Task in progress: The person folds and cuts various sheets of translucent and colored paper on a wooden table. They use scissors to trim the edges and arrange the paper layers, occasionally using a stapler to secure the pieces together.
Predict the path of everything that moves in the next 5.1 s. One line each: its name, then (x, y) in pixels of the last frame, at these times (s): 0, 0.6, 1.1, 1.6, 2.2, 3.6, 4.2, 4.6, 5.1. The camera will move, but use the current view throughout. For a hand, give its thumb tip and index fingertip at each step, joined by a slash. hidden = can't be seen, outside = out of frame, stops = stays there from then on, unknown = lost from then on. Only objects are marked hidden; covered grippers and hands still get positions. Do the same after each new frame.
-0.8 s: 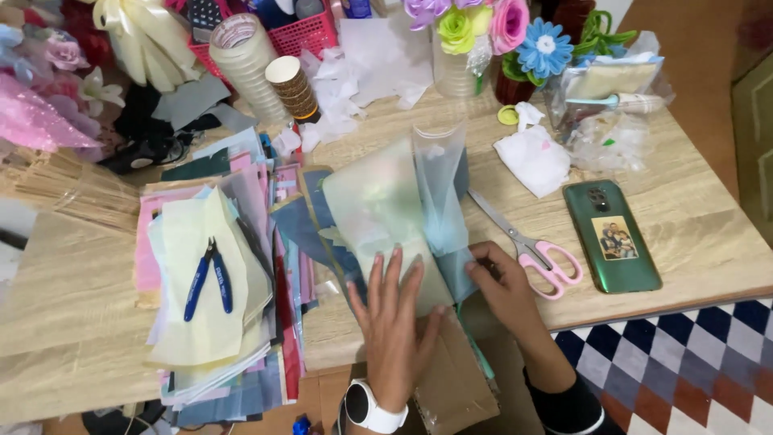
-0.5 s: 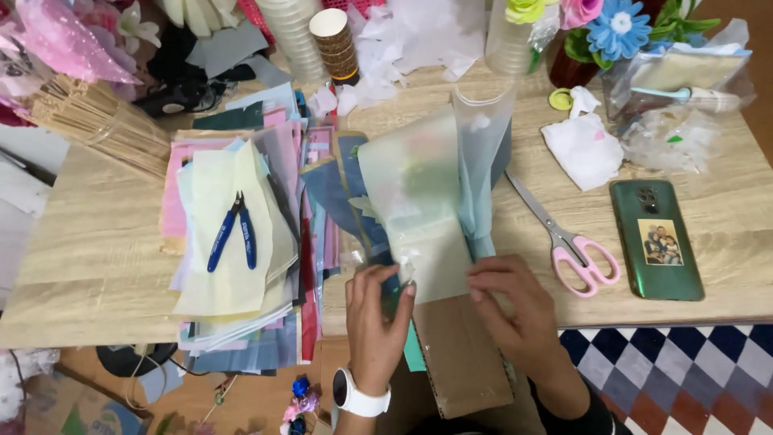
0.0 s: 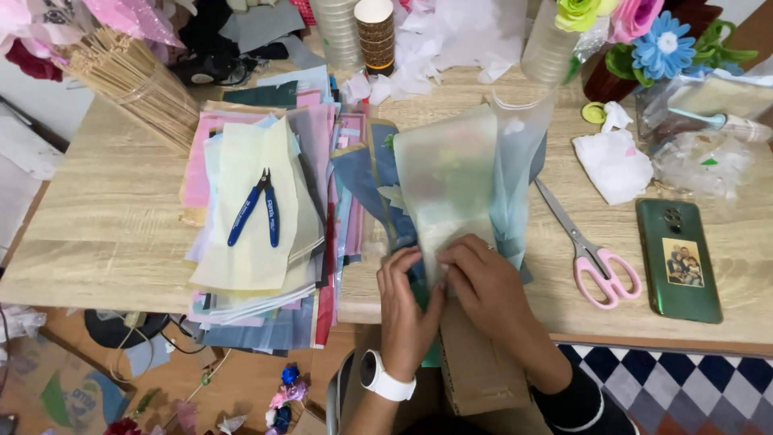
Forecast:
paper-wrapped bouquet on cardboard base: (453, 236) (472, 216) (476, 237) (464, 230) (471, 223) (515, 203) (485, 216) (478, 208) (477, 205)
green paper sheet: (431, 354) (431, 354) (431, 354) (431, 354) (431, 354) (427, 335) (386, 355) (380, 338) (398, 352)
left hand: (437, 280)/(421, 255) (448, 283)/(436, 258) (483, 296)/(457, 255) (479, 299)/(472, 253) (437, 280)/(446, 235) (392, 309)/(392, 301) (365, 316)/(360, 293) (437, 314)/(420, 311) (423, 278)/(410, 277)
right hand: (452, 265)/(439, 263) (454, 237)/(449, 242) (452, 192)/(444, 195) (440, 146)/(433, 155) (457, 273)/(453, 226) (585, 228)/(574, 197) (586, 239)/(585, 250) (440, 256)/(430, 266) (440, 257)/(437, 263)

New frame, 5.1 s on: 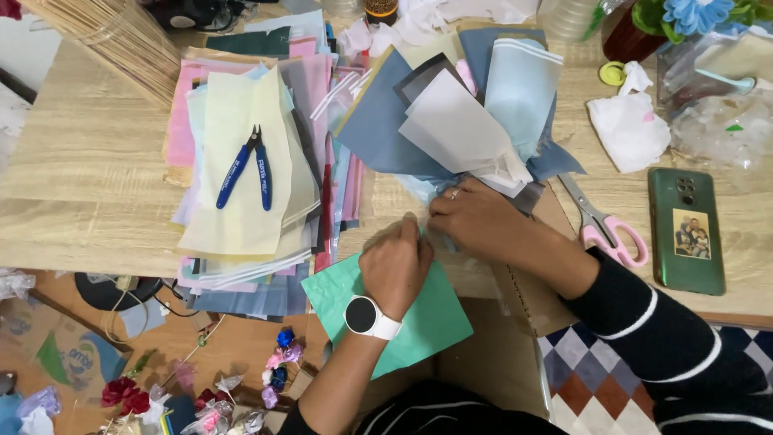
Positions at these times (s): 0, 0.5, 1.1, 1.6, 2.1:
green paper sheet: (399, 317) (379, 287) (354, 300) (400, 337) (412, 341)
left hand: (426, 243)/(413, 241) (354, 258)/(355, 257) (317, 276)/(321, 275) (381, 293)/(386, 290) (405, 296)/(403, 289)
right hand: (445, 221)/(442, 228) (446, 223)/(440, 226) (450, 206)/(435, 212) (415, 290)/(403, 278) (428, 290)/(420, 278)

